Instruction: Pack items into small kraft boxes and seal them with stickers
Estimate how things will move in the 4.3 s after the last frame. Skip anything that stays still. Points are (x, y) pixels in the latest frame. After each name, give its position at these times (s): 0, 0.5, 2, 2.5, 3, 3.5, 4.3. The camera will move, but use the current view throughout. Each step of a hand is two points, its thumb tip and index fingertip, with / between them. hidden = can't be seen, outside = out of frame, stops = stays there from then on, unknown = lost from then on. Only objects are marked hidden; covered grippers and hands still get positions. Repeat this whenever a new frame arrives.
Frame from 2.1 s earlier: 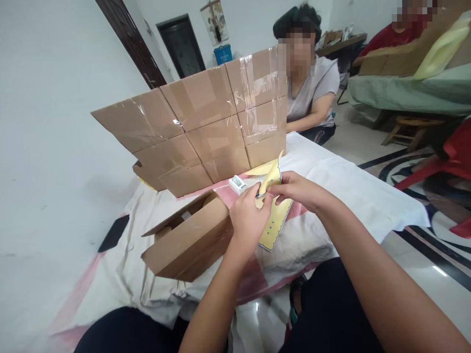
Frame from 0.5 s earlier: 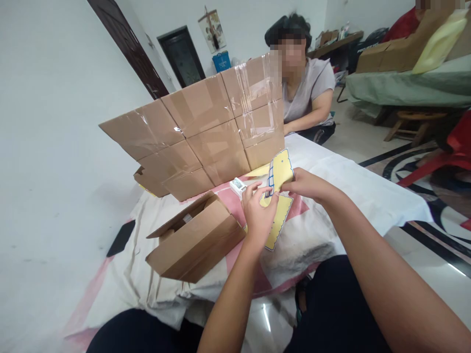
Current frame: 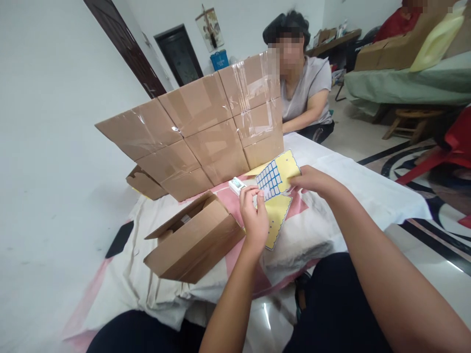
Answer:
yellow sheet of blue-bordered stickers: (277, 176) (295, 185) stops
small kraft box: (194, 240) (194, 240) (204, 233) stops
small white sticker: hidden (234, 235) (201, 201) (199, 204) (196, 208) (198, 216) (198, 218)
left hand: (259, 192)/(264, 194) (226, 231)/(232, 236) (178, 228)/(174, 216) (179, 226)/(173, 209) (178, 224)/(171, 209) (178, 223)/(170, 211) (187, 225)/(179, 208)
right hand: (290, 188)/(285, 185) (297, 185)/(307, 180) (205, 203)/(209, 207) (206, 205)/(207, 210) (201, 208)/(196, 209) (202, 213)/(203, 217) (203, 216)/(203, 220)

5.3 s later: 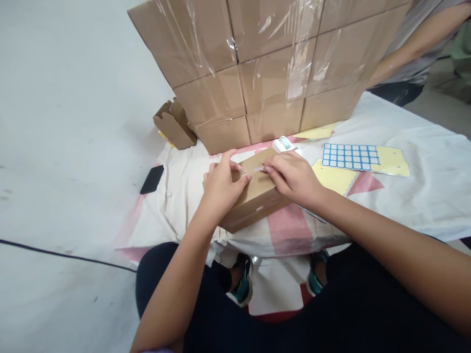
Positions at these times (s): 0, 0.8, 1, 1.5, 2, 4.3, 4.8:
small kraft box: (252, 192) (245, 197) (245, 202) (240, 201) (244, 202) (280, 168) (424, 104)
small white sticker: (259, 170) (261, 168) (273, 158) (311, 154) (299, 174) hidden hidden
left hand: (246, 176)/(238, 153) (252, 176)/(241, 161) (246, 173)/(238, 160) (241, 177)/(233, 164) (243, 178)/(233, 169) unknown
right hand: (268, 167)/(265, 173) (269, 167)/(266, 174) (282, 160)/(279, 168) (317, 155)/(317, 161) (307, 180)/(306, 184) (314, 195)/(323, 137) (421, 114)/outside

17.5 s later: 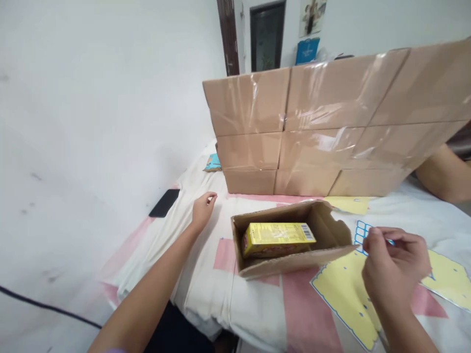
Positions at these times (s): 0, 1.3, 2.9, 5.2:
small kraft box: (291, 240) (285, 269) (297, 302) (292, 264)
left hand: (219, 196)/(217, 197) (256, 235)/(254, 212) (315, 272)/(321, 259) (274, 280)/(279, 247)
right hand: (371, 227)/(389, 239) (375, 300)/(325, 253) (356, 276)/(363, 288) (321, 205)/(317, 209)

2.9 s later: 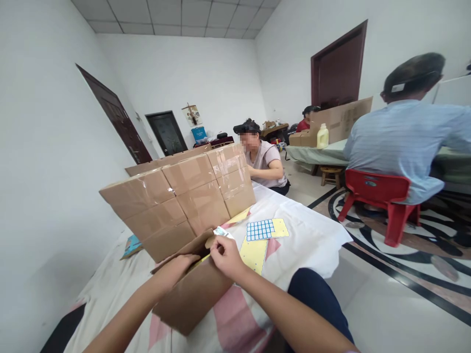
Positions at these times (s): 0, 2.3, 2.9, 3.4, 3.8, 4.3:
small kraft box: (193, 286) (203, 274) stops
left hand: (197, 262)/(201, 254) (192, 294)/(190, 269) stops
right hand: (213, 250)/(214, 253) (219, 226)/(220, 230) (223, 228)/(226, 230) (224, 240)/(225, 233) (227, 241)/(227, 233) (224, 234)/(226, 237)

